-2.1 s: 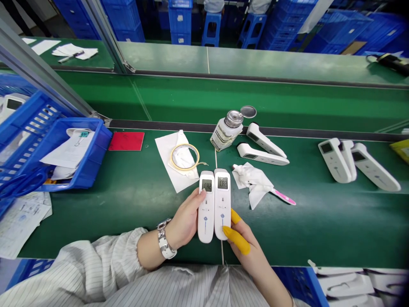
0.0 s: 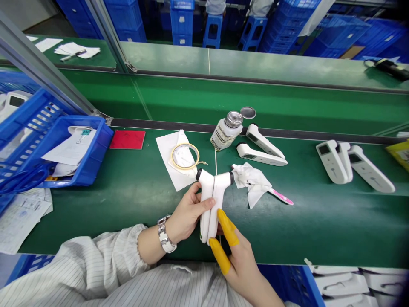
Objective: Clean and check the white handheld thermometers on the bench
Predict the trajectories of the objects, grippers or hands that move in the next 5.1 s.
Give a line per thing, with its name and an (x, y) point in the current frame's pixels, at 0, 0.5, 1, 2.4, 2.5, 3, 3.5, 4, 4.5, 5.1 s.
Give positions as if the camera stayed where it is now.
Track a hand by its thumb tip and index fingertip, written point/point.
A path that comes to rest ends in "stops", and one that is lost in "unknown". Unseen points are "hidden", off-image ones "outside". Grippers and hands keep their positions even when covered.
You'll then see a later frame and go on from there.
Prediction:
white handheld thermometer: (206, 205) (203, 201) (198, 198) (204, 204) (204, 205) (198, 202) (208, 203) (209, 204) (208, 200) (210, 204)
white handheld thermometer: (216, 206) (213, 203) (209, 199) (215, 206) (216, 205) (218, 207) (225, 203) (227, 204) (229, 201) (229, 198)
pink and white toothbrush: (273, 193) (274, 193) (284, 182) (255, 206) stops
left hand: (215, 198)/(212, 187) (213, 194)/(214, 190) (208, 188)/(209, 187) (215, 198)/(214, 192) (216, 201)/(213, 192) (202, 186)/(204, 180) (211, 194)/(215, 183) (213, 199)/(215, 184) (205, 187)/(213, 180) (210, 193)/(214, 184)
right hand: (215, 243)/(216, 214) (278, 200)/(277, 194) (293, 211)/(291, 194) (237, 217)/(231, 201) (218, 222)/(215, 197) (219, 217)/(216, 201) (223, 213)/(223, 197) (222, 215)/(224, 195) (233, 211)/(226, 197) (233, 218)/(230, 196)

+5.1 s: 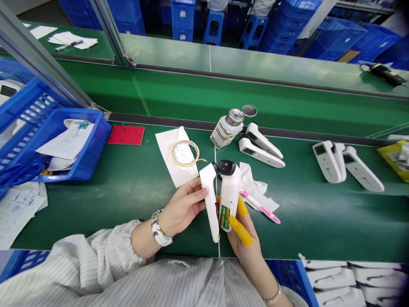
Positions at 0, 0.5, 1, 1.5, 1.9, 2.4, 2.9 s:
white handheld thermometer: (210, 200) (208, 202) (203, 203) (198, 207) (199, 205) (187, 183) (193, 197)
white handheld thermometer: (229, 195) (225, 199) (226, 199) (226, 199) (226, 200) (210, 209) (219, 205)
left hand: (210, 189)/(215, 181) (201, 178)/(214, 178) (204, 182)/(210, 183) (204, 186)/(209, 187) (203, 184)/(208, 184) (205, 185)/(180, 156) (183, 166)/(198, 170)
right hand: (232, 214)/(230, 193) (217, 234)/(228, 196) (217, 230)/(233, 194) (217, 229)/(234, 194) (216, 229)/(231, 195) (210, 244)/(214, 204) (220, 233)/(220, 200)

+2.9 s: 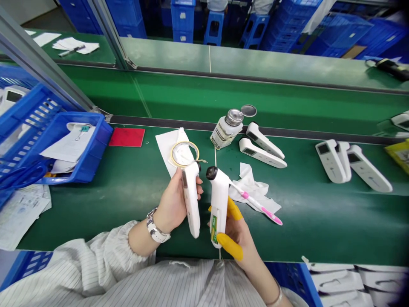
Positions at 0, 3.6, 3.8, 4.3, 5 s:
white handheld thermometer: (261, 154) (261, 154) (261, 154) (232, 186) (193, 218)
white handheld thermometer: (264, 141) (264, 141) (264, 141) (264, 202) (214, 220)
left hand: (181, 167)/(197, 172) (230, 229)/(236, 225) (230, 226)/(236, 223) (211, 205)/(217, 180) (190, 178)/(228, 192)
right hand: (219, 234)/(219, 201) outside (293, 179)/(292, 167) (267, 209)/(239, 209) (253, 212)/(246, 215)

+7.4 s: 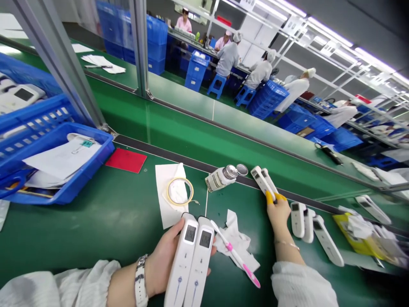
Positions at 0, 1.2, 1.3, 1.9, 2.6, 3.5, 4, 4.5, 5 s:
white cleaning cloth: (235, 241) (221, 253) (219, 253) (231, 248) (231, 248) (231, 248) (231, 248) (221, 263) (200, 251)
white handheld thermometer: (182, 262) (180, 281) (180, 280) (180, 274) (179, 266) (187, 259) (184, 261) (182, 260) (179, 265)
white handheld thermometer: (199, 264) (197, 289) (197, 287) (198, 278) (195, 269) (198, 258) (195, 268) (191, 268) (184, 284)
white handheld thermometer: (262, 184) (266, 213) stops
white handheld thermometer: (270, 182) (268, 216) stops
left hand: (185, 217)/(212, 234) (187, 225)/(214, 248) (187, 227)/(215, 247) (185, 221)/(213, 231) (181, 217)/(207, 233) (194, 237)/(203, 226) (194, 237)/(205, 234) (196, 234)/(202, 230) (194, 234)/(203, 237)
right hand: (267, 194)/(271, 196) (231, 249)/(228, 244) (234, 248)/(231, 244) (220, 296)/(209, 297) outside/(176, 300) (193, 298)/(197, 258) (221, 267)/(219, 249) (232, 278)/(228, 273) (202, 254)/(198, 253)

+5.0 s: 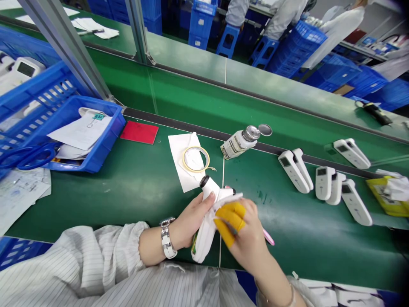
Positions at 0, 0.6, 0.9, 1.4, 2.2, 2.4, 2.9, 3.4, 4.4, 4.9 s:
white cleaning cloth: (224, 205) (224, 210) (221, 204) (220, 221) (264, 140) (253, 148) (247, 167) (220, 195) (225, 197) (243, 180)
white handheld thermometer: (203, 218) (201, 214) (200, 218) (203, 221) (208, 233) (211, 235) (201, 219) (201, 216) (203, 215) (204, 204)
white handheld thermometer: (210, 231) (209, 222) (208, 227) (209, 230) (220, 240) (225, 242) (211, 220) (209, 221) (211, 218) (215, 205)
left hand: (215, 192)/(224, 196) (211, 189)/(224, 198) (212, 190)/(227, 197) (214, 192)/(224, 202) (222, 215)/(233, 236) (220, 217)/(236, 254) (210, 192)/(223, 212) (210, 192)/(218, 205) (204, 193)/(220, 212) (202, 191)/(221, 213)
right hand: (224, 209)/(220, 208) (231, 212)/(225, 212) (225, 214)/(221, 212) (222, 214)/(219, 215) (274, 131)/(273, 130) (258, 130)/(255, 131) (258, 172)/(257, 169) (220, 208)/(216, 212) (224, 206)/(217, 205) (256, 159)/(254, 154)

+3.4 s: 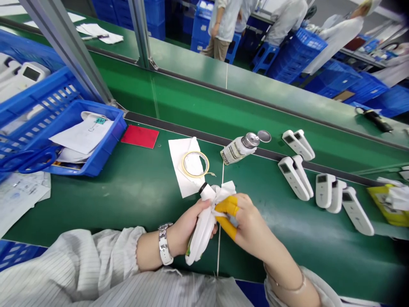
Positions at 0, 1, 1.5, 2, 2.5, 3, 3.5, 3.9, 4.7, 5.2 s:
white cleaning cloth: (219, 202) (224, 204) (243, 187) (243, 187) (241, 185) (216, 210) (233, 196) (254, 198) (256, 194) (256, 194)
white handheld thermometer: (199, 223) (202, 222) (203, 211) (206, 203) (198, 224) (198, 224) (199, 225) (199, 228) (199, 227) (217, 227)
white handheld thermometer: (208, 229) (210, 225) (214, 212) (218, 206) (209, 225) (207, 229) (209, 228) (211, 230) (212, 229) (235, 219)
white handheld thermometer: (295, 146) (295, 146) (295, 146) (265, 135) (275, 181) stops
white handheld thermometer: (305, 143) (305, 143) (305, 143) (275, 132) (285, 174) stops
left hand: (209, 199)/(217, 213) (203, 199)/(219, 220) (202, 196)/(220, 220) (208, 191)/(215, 212) (208, 198)/(221, 218) (210, 199)/(217, 210) (209, 198)/(218, 213) (208, 198)/(224, 222) (209, 199)/(226, 219) (225, 220)/(228, 200)
right hand: (219, 216)/(215, 219) (222, 213)/(216, 212) (256, 166)/(253, 161) (264, 146)/(267, 146) (245, 192)/(246, 179) (222, 217)/(215, 213) (225, 207)/(222, 205) (255, 197)/(253, 192) (233, 222)/(234, 205) (252, 209)/(238, 190)

